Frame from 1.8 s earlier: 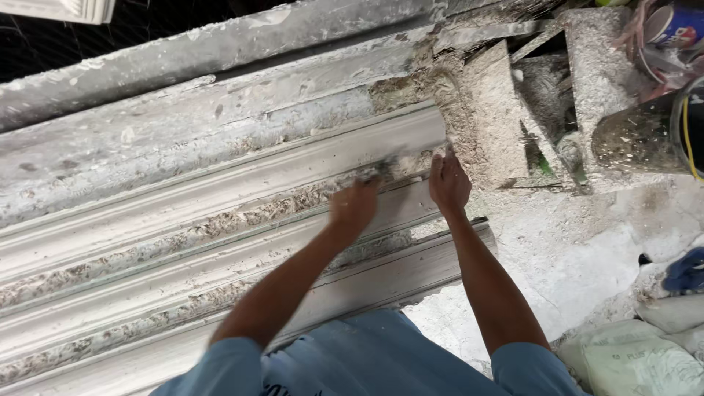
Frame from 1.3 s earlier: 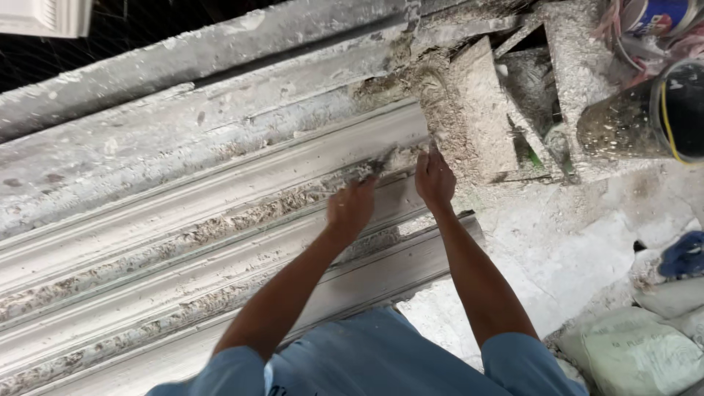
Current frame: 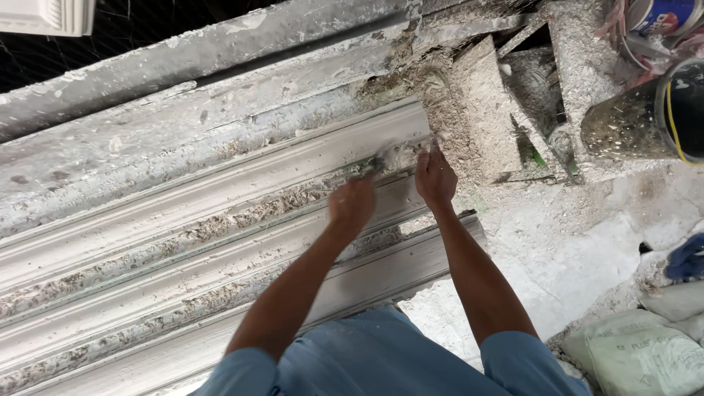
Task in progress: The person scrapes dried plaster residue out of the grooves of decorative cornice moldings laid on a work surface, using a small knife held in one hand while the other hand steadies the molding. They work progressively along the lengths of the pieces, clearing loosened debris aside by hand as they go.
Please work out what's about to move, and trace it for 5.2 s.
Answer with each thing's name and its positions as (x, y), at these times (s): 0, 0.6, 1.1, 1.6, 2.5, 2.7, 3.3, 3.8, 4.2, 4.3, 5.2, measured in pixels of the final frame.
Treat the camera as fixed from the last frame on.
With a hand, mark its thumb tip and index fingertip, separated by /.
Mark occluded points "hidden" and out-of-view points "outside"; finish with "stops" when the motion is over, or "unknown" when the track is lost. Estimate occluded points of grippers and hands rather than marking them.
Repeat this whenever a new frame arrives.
small putty knife with purple handle: (374, 168) (381, 163) (379, 163) (378, 160) (379, 164) (350, 170) (401, 162) (375, 165) (397, 163) (375, 168) (348, 169)
left hand: (369, 190)/(366, 190) (367, 184)/(370, 174) (373, 183)/(375, 173) (380, 179)/(386, 169) (366, 188)/(374, 176) (337, 197)/(346, 178) (391, 185)/(392, 174) (371, 185)/(372, 175) (389, 184)/(394, 179) (366, 191)/(370, 184) (338, 194)/(348, 180)

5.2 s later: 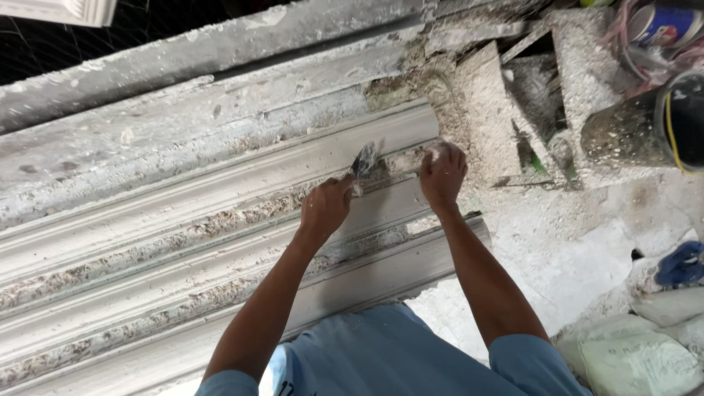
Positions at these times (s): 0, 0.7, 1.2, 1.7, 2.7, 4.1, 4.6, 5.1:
small putty knife with purple handle: (359, 167) (383, 162) (417, 155) (366, 185) (240, 269) outside outside outside
left hand: (348, 191)/(357, 178) (371, 182)/(378, 171) (405, 175)/(411, 165) (358, 204)/(354, 184) (247, 292)/(237, 280) outside outside outside
right hand: (427, 150)/(437, 142) (402, 149)/(409, 149) (444, 139)/(441, 139) (433, 168)/(438, 178) (311, 233)/(308, 224) outside outside outside

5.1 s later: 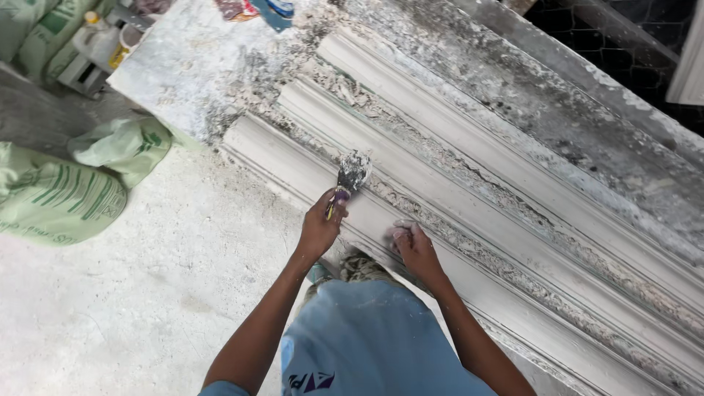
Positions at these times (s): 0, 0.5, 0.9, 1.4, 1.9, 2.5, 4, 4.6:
small putty knife with purple handle: (347, 184) (415, 164) (429, 98) (382, 63) (360, 49) (387, 55) (419, 80) (448, 95)
left hand: (340, 207)/(339, 193) (405, 180)/(408, 166) (411, 81)/(413, 65) (360, 65)/(360, 62) (340, 52)/(343, 54) (386, 59)/(387, 51) (411, 66)/(423, 74) (439, 86)/(450, 92)
right hand: (400, 233)/(396, 229) (410, 187)/(418, 169) (434, 105)/(433, 109) (389, 67)/(388, 64) (368, 55)/(370, 54) (406, 145)/(416, 120) (497, 205)/(512, 203) (497, 206)/(511, 203)

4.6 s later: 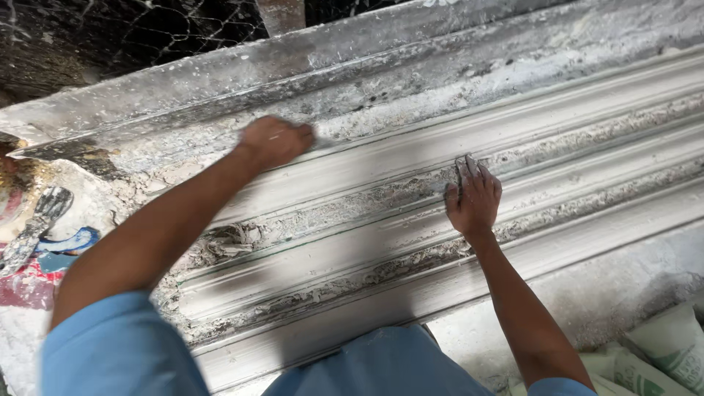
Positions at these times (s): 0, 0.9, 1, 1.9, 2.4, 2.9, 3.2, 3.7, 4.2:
small putty knife with purple handle: (317, 140) (444, 103) (431, 109) (417, 115) (639, 53) (605, 59) (703, 33) outside (690, 36)
left hand: (300, 143)/(315, 133) (436, 104)/(440, 102) (420, 116)/(424, 108) (407, 122)/(412, 108) (637, 53)/(629, 47) (598, 74)/(600, 62) (694, 37)/(685, 37) (700, 38)/(696, 35) (680, 40)/(681, 38)
right hand: (455, 184)/(463, 165) (452, 194)/(462, 169) (480, 181)/(495, 155) (587, 139)/(598, 118) (588, 149)/(596, 127) outside outside outside outside

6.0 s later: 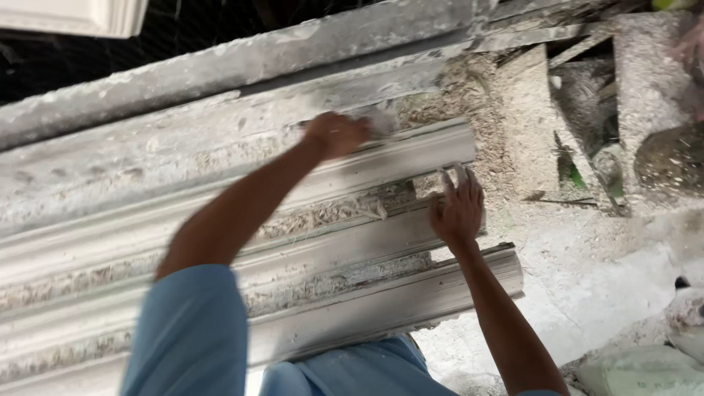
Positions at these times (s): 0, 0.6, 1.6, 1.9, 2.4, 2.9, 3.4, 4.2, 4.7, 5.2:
small putty knife with purple handle: (372, 124) (414, 107) (388, 107) (361, 125) (212, 323) outside outside outside outside outside
left hand: (344, 145)/(358, 132) (446, 117)/(445, 101) (397, 123)/(386, 120) (338, 153)/(353, 133) (226, 330)/(206, 320) outside outside outside outside outside
right hand: (436, 193)/(443, 172) (439, 195)/(445, 176) (444, 194)/(443, 182) (445, 194)/(444, 183) (385, 198)/(385, 187) outside outside/(9, 394) outside outside outside

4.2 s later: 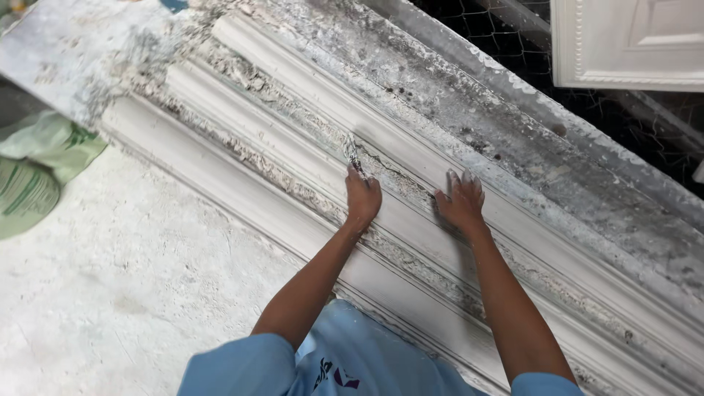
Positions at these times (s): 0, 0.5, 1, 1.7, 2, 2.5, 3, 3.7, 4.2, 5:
small putty knife with purple handle: (354, 158) (337, 135) (323, 126) (292, 111) (287, 102) (253, 86) (276, 92) (255, 73) (247, 70) (327, 132)
left hand: (376, 178)/(348, 159) (367, 155)/(337, 141) (339, 135)/(310, 123) (309, 112)/(283, 104) (305, 101)/(281, 94) (269, 93)/(270, 96) (288, 82)/(285, 86) (285, 80)/(283, 87) (250, 65)/(238, 65) (305, 140)/(318, 138)
right hand: (431, 189)/(451, 166) (429, 185)/(448, 165) (426, 189)/(449, 169) (428, 189)/(450, 171) (428, 186)/(449, 169) (429, 185)/(449, 166) (368, 181)/(378, 164) (377, 192)/(386, 182) (377, 190)/(386, 179) (409, 246)/(425, 238)

